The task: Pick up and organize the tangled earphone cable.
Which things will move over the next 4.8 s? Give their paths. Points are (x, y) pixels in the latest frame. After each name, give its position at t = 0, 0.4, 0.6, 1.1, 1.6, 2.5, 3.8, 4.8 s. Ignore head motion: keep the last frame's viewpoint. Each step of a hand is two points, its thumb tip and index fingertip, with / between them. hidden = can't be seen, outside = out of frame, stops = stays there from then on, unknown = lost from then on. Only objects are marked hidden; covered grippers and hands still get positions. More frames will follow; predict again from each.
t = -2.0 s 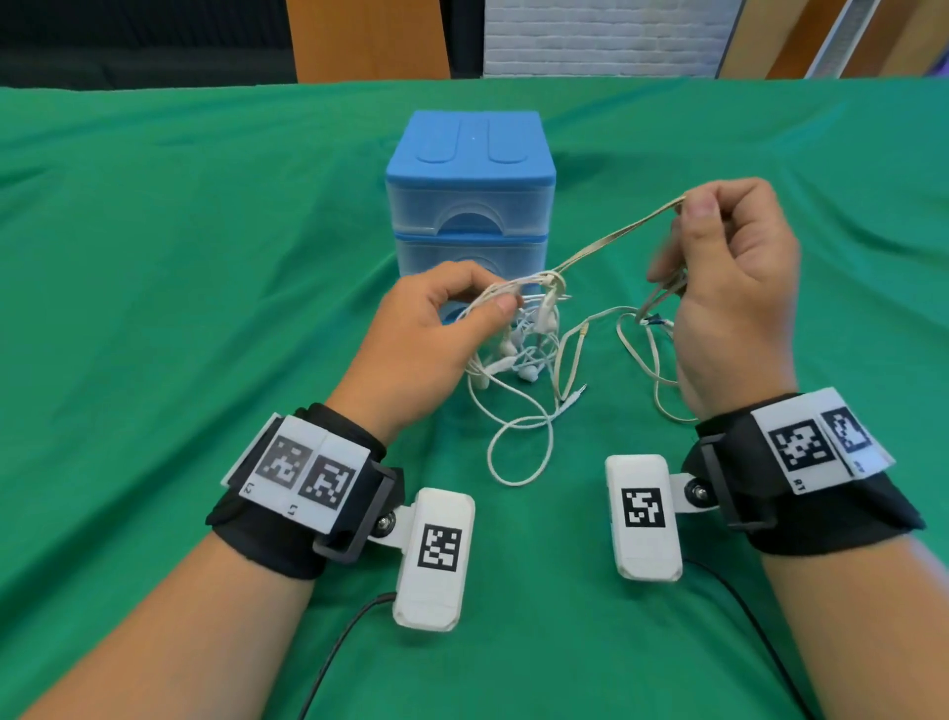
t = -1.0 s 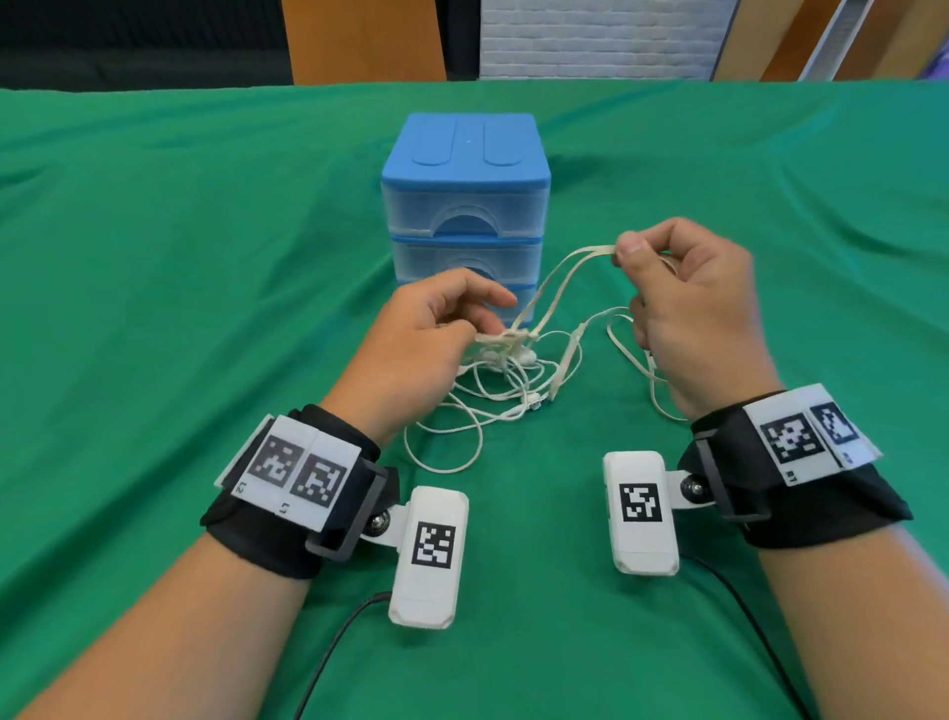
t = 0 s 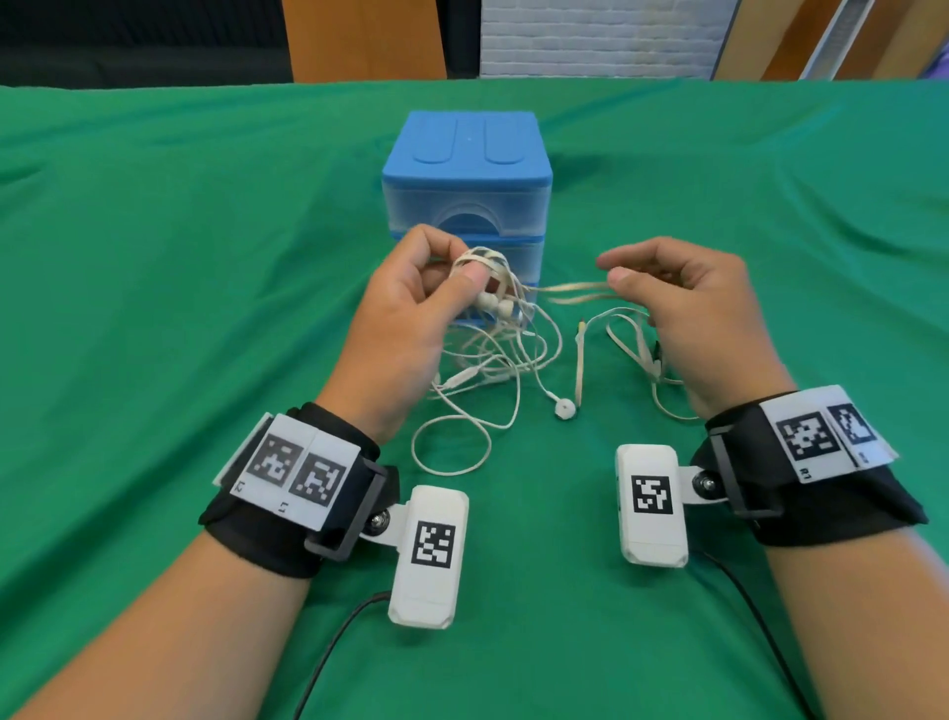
tangled white earphone bundle: (492, 344) (494, 363) (492, 363) (483, 369) (478, 375) (483, 377) (478, 378) (486, 380)
cream flat-cable earphones: (611, 319) (571, 348) (569, 377) (583, 340) (602, 335) (577, 342) (567, 356) (574, 341)
left hand: (475, 269)/(467, 270) (494, 288)/(495, 282) (489, 287)/(493, 279) (470, 285)/(478, 280) (467, 288)/(514, 304) (495, 295)/(509, 312) (492, 294)/(505, 298) (469, 328)/(513, 319)
right hand: (611, 267)/(601, 262) (542, 314)/(534, 322) (529, 338)/(523, 331) (586, 270)/(587, 286) (675, 237)/(670, 255) (580, 279)/(561, 221) (564, 294)/(556, 302) (582, 264)/(577, 268)

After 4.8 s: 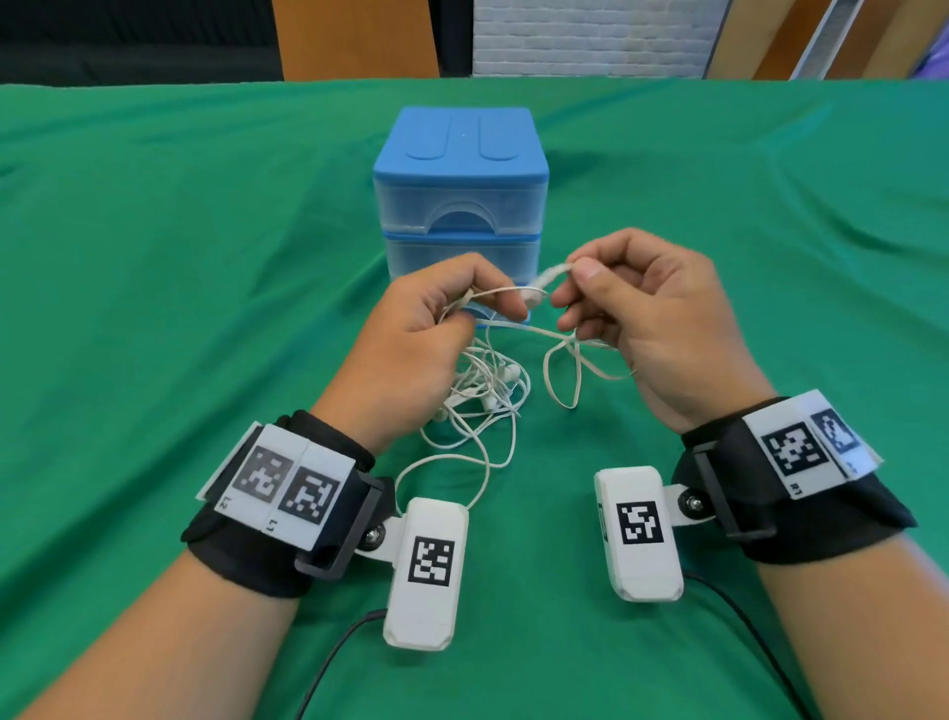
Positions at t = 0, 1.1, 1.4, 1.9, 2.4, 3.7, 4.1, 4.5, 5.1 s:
tangled white earphone bundle: (482, 383) (464, 383) (472, 389) (473, 382) (483, 385) (538, 420) (540, 418) (539, 418) (540, 407)
cream flat-cable earphones: (572, 341) (605, 353) (598, 355) (580, 381) (617, 337) (638, 334) (644, 333) (635, 339) (623, 366)
left hand: (464, 329)/(509, 320) (458, 292)/(484, 294) (477, 300)/(509, 311) (450, 278)/(488, 300) (466, 289)/(505, 305) (517, 341)/(554, 358) (503, 377)/(550, 312) (518, 352)/(538, 313) (527, 331)/(529, 337)
right hand: (580, 263)/(575, 267) (623, 285)/(606, 277) (586, 284)/(565, 264) (535, 332)/(523, 337) (622, 243)/(627, 270) (666, 196)/(670, 214) (687, 212)/(683, 230) (638, 252)/(654, 186) (573, 306)/(568, 323)

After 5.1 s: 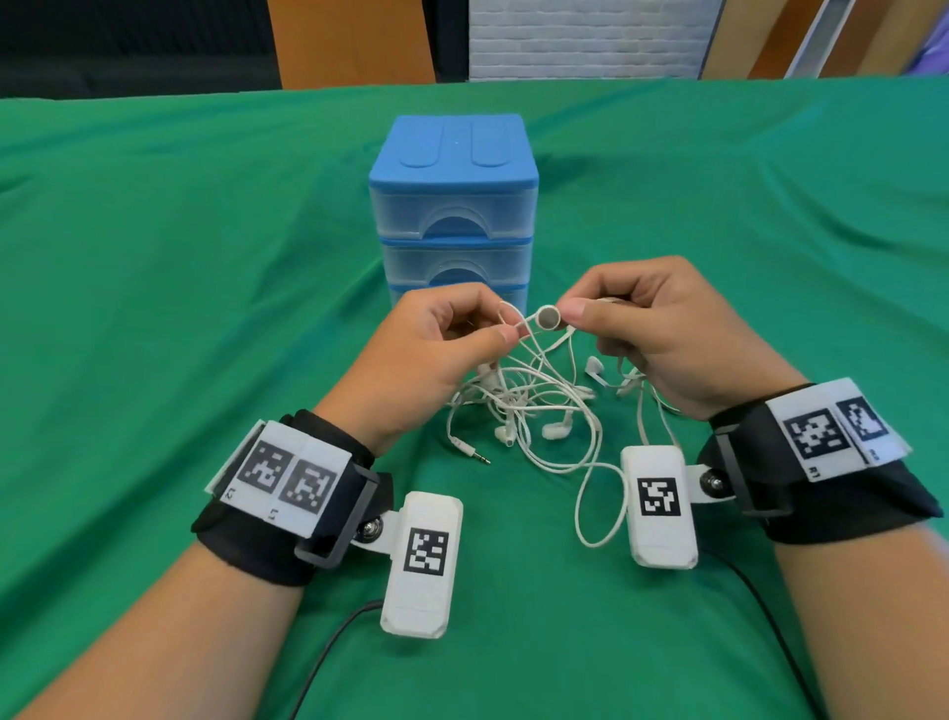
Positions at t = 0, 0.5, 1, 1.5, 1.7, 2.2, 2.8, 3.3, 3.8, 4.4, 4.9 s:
tangled white earphone bundle: (531, 404) (530, 402) (518, 399) (482, 446) (482, 463) (455, 446) (453, 446) (462, 446) (494, 333) (461, 352) (456, 350)
left hand: (519, 332)/(521, 337) (511, 298)/(527, 314) (519, 306)/(526, 320) (543, 373)/(542, 361) (545, 412)/(546, 381) (491, 321)/(478, 336) (475, 276)/(491, 283) (471, 279)/(488, 289) (516, 339)/(517, 309) (458, 296)/(476, 298) (446, 280)/(488, 292)
right hand: (562, 307)/(558, 323) (557, 294)/(556, 321) (545, 311)/(548, 330) (600, 273)/(603, 283) (587, 323)/(582, 322) (529, 356)/(521, 352) (502, 472)/(483, 381) (505, 446)/(503, 436) (553, 297)/(563, 294) (579, 289)/(562, 279) (606, 277)/(590, 254)

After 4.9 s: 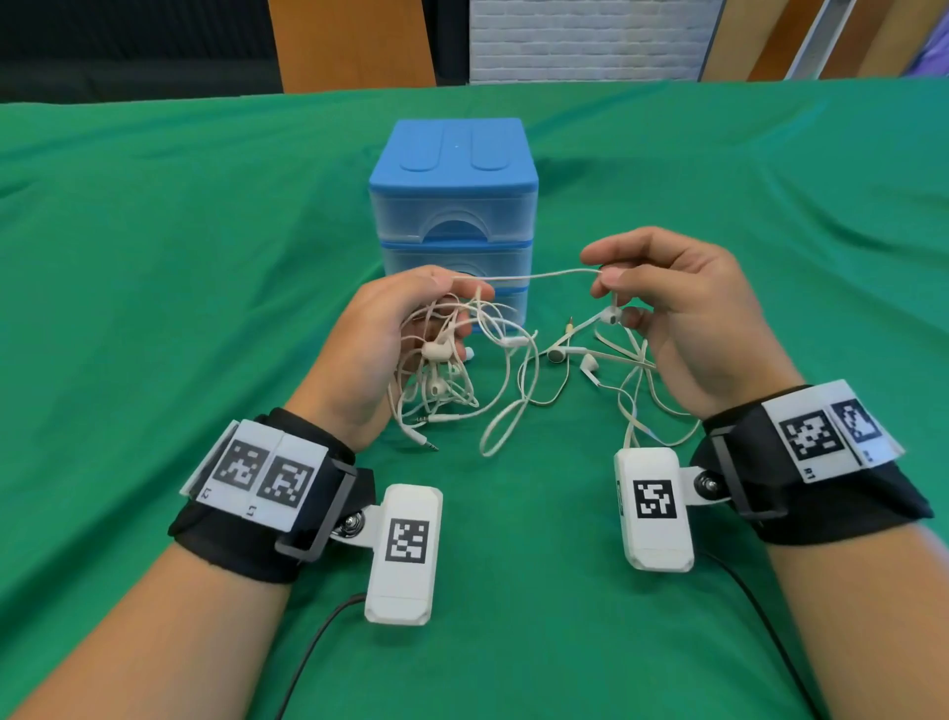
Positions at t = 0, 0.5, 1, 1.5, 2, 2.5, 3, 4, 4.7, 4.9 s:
tangled white earphone bundle: (457, 353) (510, 419) (510, 421) (503, 427) (514, 413) (512, 417) (526, 399) (527, 396) (509, 403) (510, 401)
left hand: (447, 284)/(489, 296) (476, 303)/(489, 307) (464, 363)/(468, 371) (465, 376)/(461, 378) (446, 285)/(469, 289) (402, 272)/(427, 276) (455, 292)/(499, 338) (518, 367)/(508, 371) (496, 331)/(484, 346) (481, 336)/(473, 312)
right hand: (606, 280)/(590, 258) (586, 296)/(579, 281) (599, 298)/(574, 313) (494, 400)/(486, 378) (503, 365)/(523, 385) (513, 410)/(516, 390) (536, 352)/(526, 347) (550, 339)/(538, 322) (541, 403)/(527, 379) (539, 390)/(525, 377)

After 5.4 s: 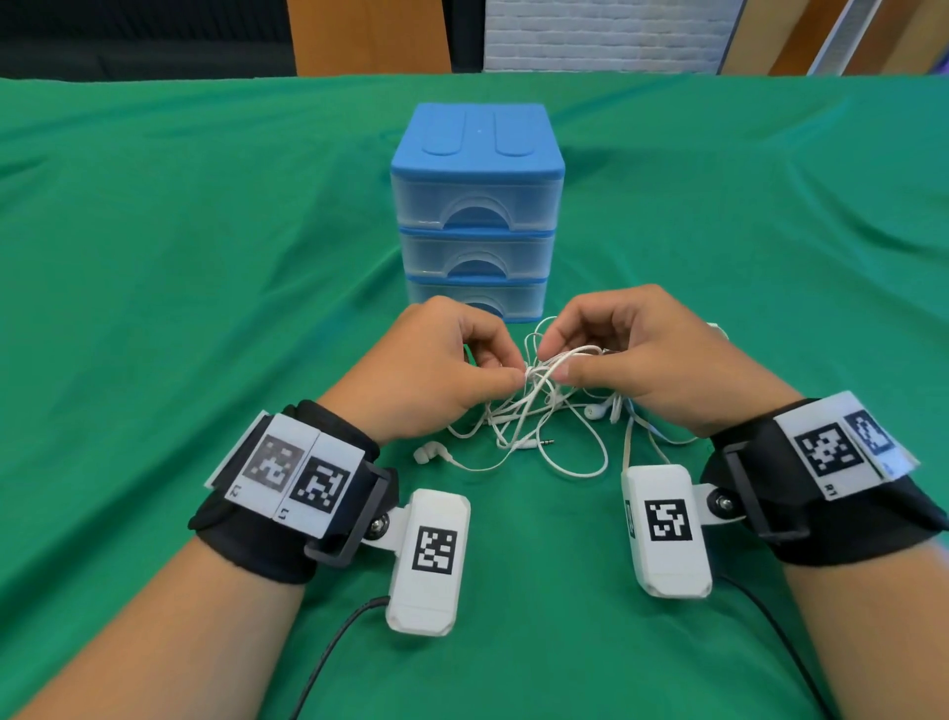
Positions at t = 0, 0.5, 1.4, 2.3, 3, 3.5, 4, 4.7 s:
tangled white earphone bundle: (534, 395) (539, 399) (537, 397) (546, 388) (536, 389) (533, 372) (527, 369) (540, 389)
left hand: (525, 378)/(521, 379) (538, 374)/(520, 373) (538, 356)/(527, 361) (529, 349)/(521, 351) (525, 302)/(520, 297) (525, 302)/(528, 309) (504, 329)/(512, 333) (555, 351)/(551, 350)
right hand: (546, 374)/(542, 356) (549, 375)/(549, 366) (546, 367)/(550, 355) (555, 319)/(540, 336) (528, 331)/(543, 331) (584, 303)/(574, 316) (575, 284)/(567, 298) (584, 265)/(588, 272)

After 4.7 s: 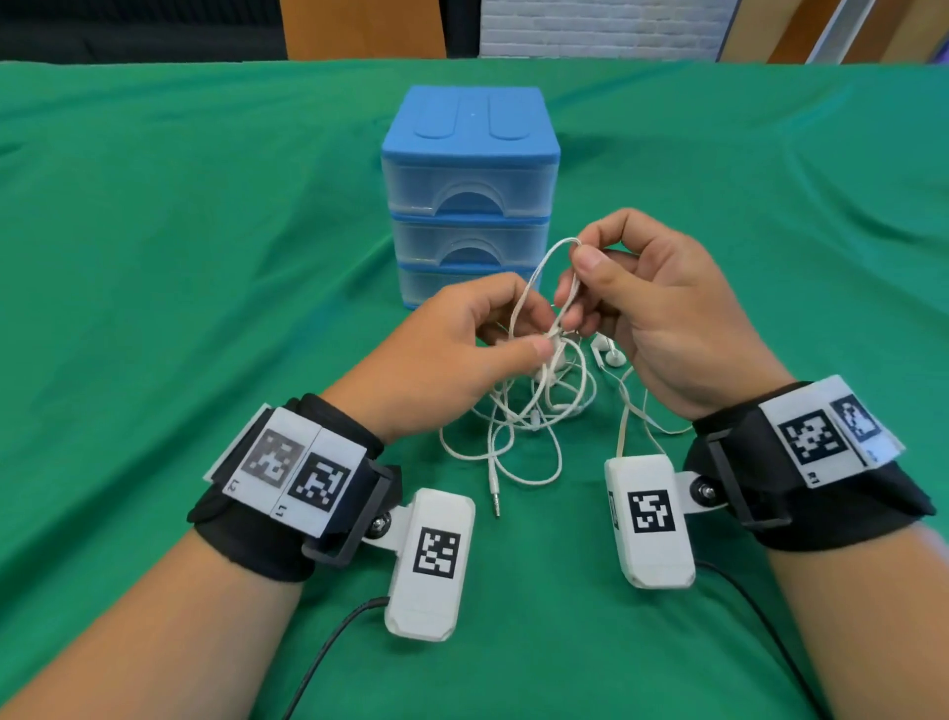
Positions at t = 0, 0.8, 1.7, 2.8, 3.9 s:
tangled white earphone bundle: (534, 379) (515, 354) (525, 376) (525, 361) (531, 372)
left hand: (549, 340)/(545, 339) (508, 296)/(502, 294) (525, 322)/(515, 312) (529, 301)/(521, 290) (515, 304)/(522, 307)
right hand: (579, 251)/(582, 258) (529, 328)/(542, 312) (530, 329)/(528, 320) (545, 301)/(567, 307) (553, 292)/(568, 314)

